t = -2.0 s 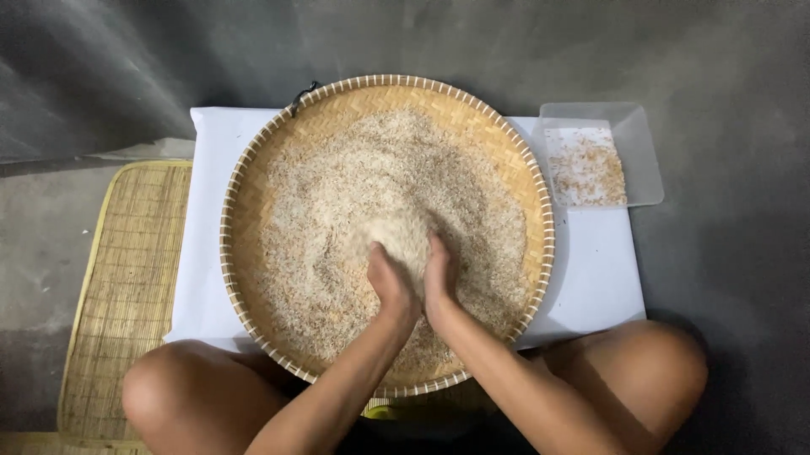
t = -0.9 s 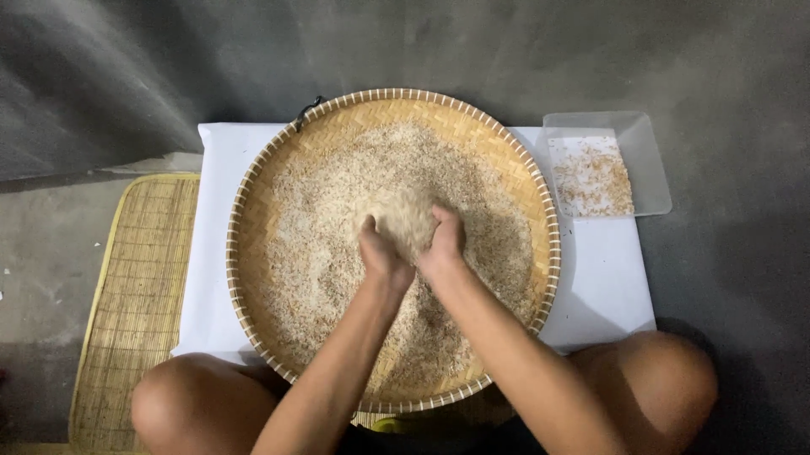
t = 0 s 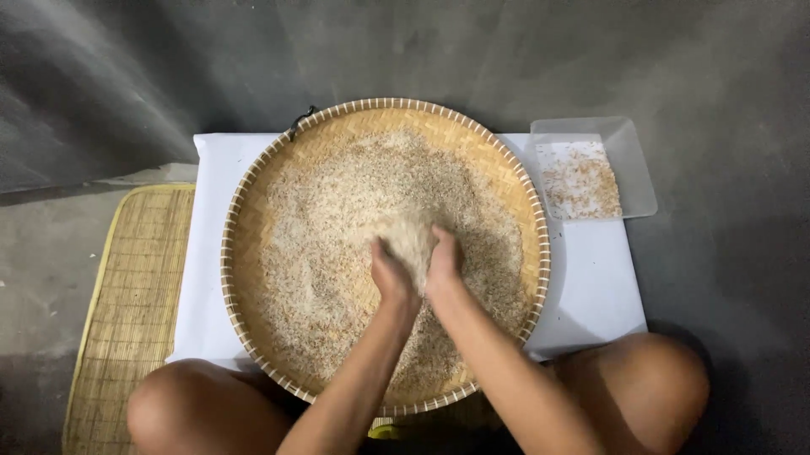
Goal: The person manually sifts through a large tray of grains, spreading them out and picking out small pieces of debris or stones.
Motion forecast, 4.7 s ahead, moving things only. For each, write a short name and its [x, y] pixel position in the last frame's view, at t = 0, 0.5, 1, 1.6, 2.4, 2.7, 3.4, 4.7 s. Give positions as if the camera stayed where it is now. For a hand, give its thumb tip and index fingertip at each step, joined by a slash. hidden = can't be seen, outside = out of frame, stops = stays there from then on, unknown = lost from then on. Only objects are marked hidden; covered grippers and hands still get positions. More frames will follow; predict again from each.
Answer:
left hand: [377, 226]/[375, 222] [391, 173]/[386, 150] [395, 263]/[394, 234] [406, 262]/[405, 252] [384, 215]/[385, 216] [372, 198]/[380, 199] [384, 238]/[380, 235] [368, 206]/[377, 208]
right hand: [424, 218]/[433, 224] [406, 188]/[404, 162] [416, 240]/[412, 218] [428, 241]/[420, 236] [422, 226]/[415, 223] [416, 229]/[413, 225] [422, 233]/[414, 226] [416, 249]/[411, 246]

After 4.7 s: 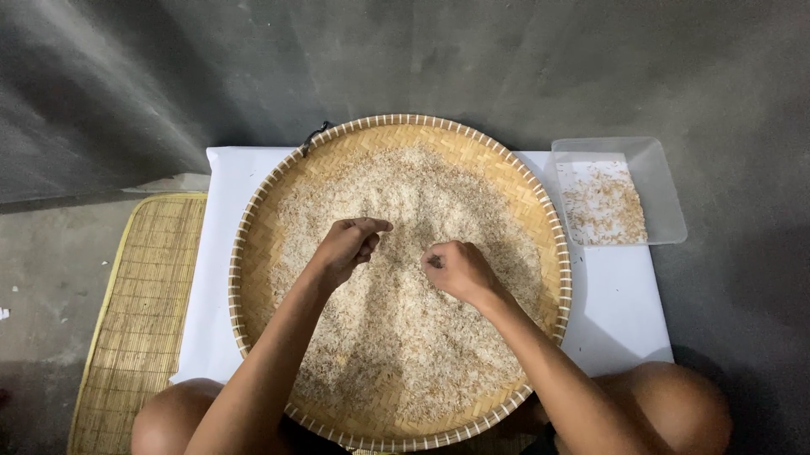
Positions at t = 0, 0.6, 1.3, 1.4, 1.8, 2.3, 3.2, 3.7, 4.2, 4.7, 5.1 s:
left hand: [379, 228]/[388, 228] [380, 229]/[390, 228] [386, 229]/[394, 230] [383, 230]/[392, 230] [386, 277]/[389, 275] [392, 279]/[392, 278] [385, 223]/[391, 221] [383, 220]/[389, 218] [382, 217]/[385, 218] stops
right hand: [428, 271]/[422, 267] [431, 254]/[423, 255] [399, 283]/[398, 288] [396, 284]/[398, 287] [442, 254]/[434, 253] [437, 288]/[426, 281] [426, 290]/[427, 292] [436, 289]/[428, 288] [453, 258]/[453, 254] [444, 285]/[433, 275] [451, 257]/[446, 256]

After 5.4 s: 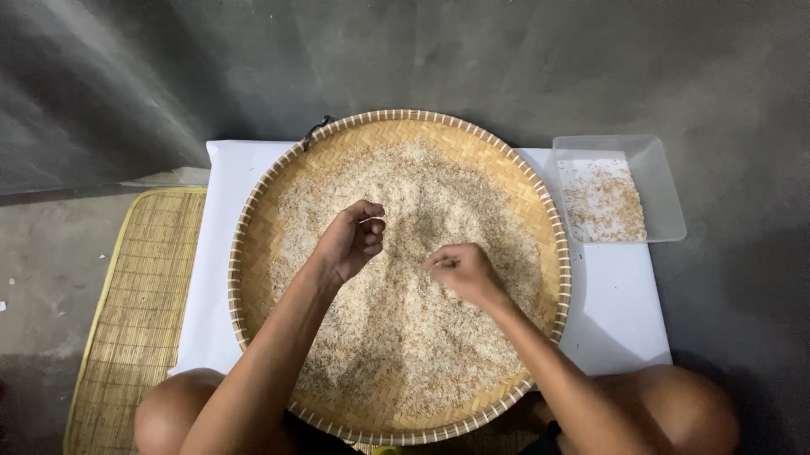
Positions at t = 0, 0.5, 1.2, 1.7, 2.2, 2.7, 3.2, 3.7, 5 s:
left hand: [380, 208]/[382, 211] [379, 208]/[382, 210] [379, 209]/[381, 211] [379, 208]/[380, 210] [377, 209]/[379, 212] [373, 208]/[375, 211] [371, 205]/[374, 209] [371, 203]/[373, 209] [384, 229]/[387, 230]
right hand: [438, 275]/[424, 269] [428, 259]/[426, 258] [436, 281]/[432, 277] [456, 246]/[455, 245] [436, 272]/[427, 262] [468, 239]/[461, 236] [432, 261]/[431, 256] [448, 254]/[440, 254] [451, 261]/[444, 260]

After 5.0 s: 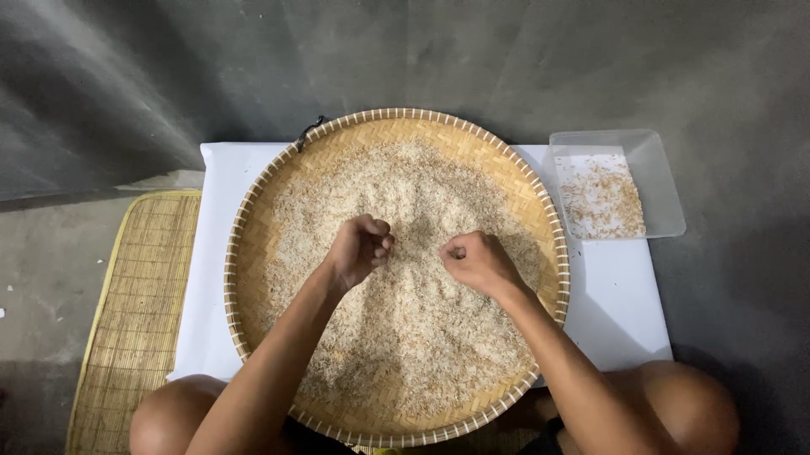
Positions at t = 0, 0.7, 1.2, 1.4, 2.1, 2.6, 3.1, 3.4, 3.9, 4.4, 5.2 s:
left hand: [379, 228]/[382, 230] [378, 229]/[387, 222] [398, 240]/[406, 237] [397, 241]/[399, 242] [381, 264]/[382, 265] [396, 232]/[398, 231] [395, 227]/[396, 221] [409, 203]/[399, 212] [591, 162]/[583, 165] [318, 230]/[313, 222] [388, 195]/[394, 225]
right hand: [447, 259]/[440, 258] [460, 237]/[455, 234] [418, 269]/[417, 267] [427, 249]/[421, 251] [454, 244]/[446, 240] [446, 247]/[436, 241] [446, 251]/[432, 244] [496, 206]/[489, 206] [603, 174]/[601, 155] [465, 226]/[480, 202] [411, 226]/[421, 213]

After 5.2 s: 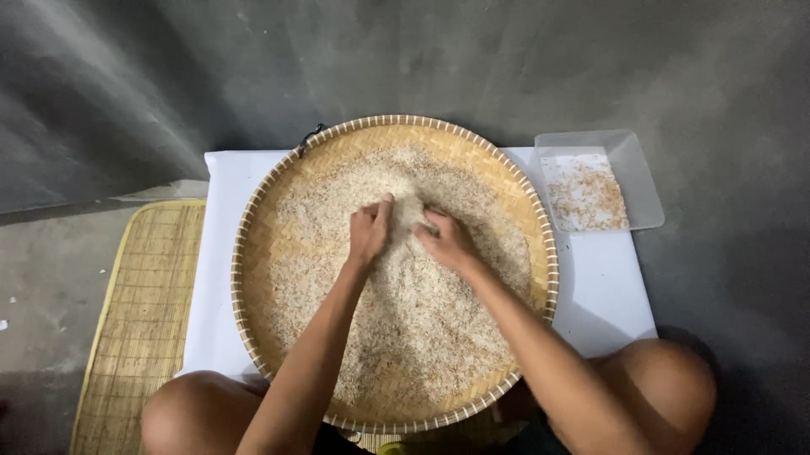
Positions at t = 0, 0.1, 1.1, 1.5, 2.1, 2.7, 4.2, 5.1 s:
left hand: [390, 199]/[396, 228] [392, 206]/[399, 233] [345, 236]/[332, 216] [377, 272]/[359, 257] [338, 197]/[334, 188] [407, 225]/[404, 229] [396, 244]/[406, 235] [389, 210]/[398, 218]
right hand: [413, 228]/[421, 217] [425, 230]/[431, 237] [462, 243]/[465, 232] [452, 262]/[462, 241] [444, 208]/[450, 190] [422, 242]/[423, 245] [434, 242]/[436, 234] [430, 219]/[429, 228]

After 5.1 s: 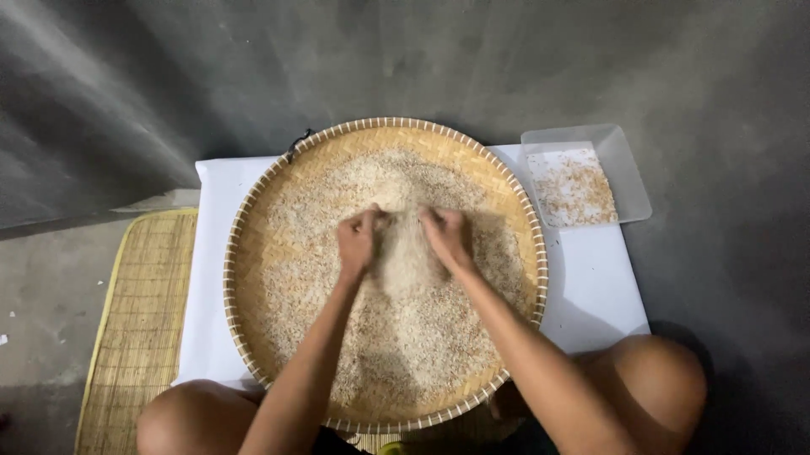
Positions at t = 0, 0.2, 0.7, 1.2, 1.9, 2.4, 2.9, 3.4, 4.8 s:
left hand: [379, 206]/[389, 214] [340, 186]/[332, 176] [404, 178]/[409, 183] [365, 243]/[374, 247] [411, 271]/[402, 252] [416, 307]/[412, 266] [416, 349]/[426, 303] [405, 337]/[419, 289] [402, 281]/[386, 227]
right hand: [420, 214]/[420, 223] [442, 191]/[447, 177] [408, 183]/[414, 177] [443, 231]/[448, 259] [411, 279]/[408, 255] [410, 298]/[410, 252] [426, 333]/[416, 277] [433, 322]/[412, 263] [422, 264]/[423, 219]

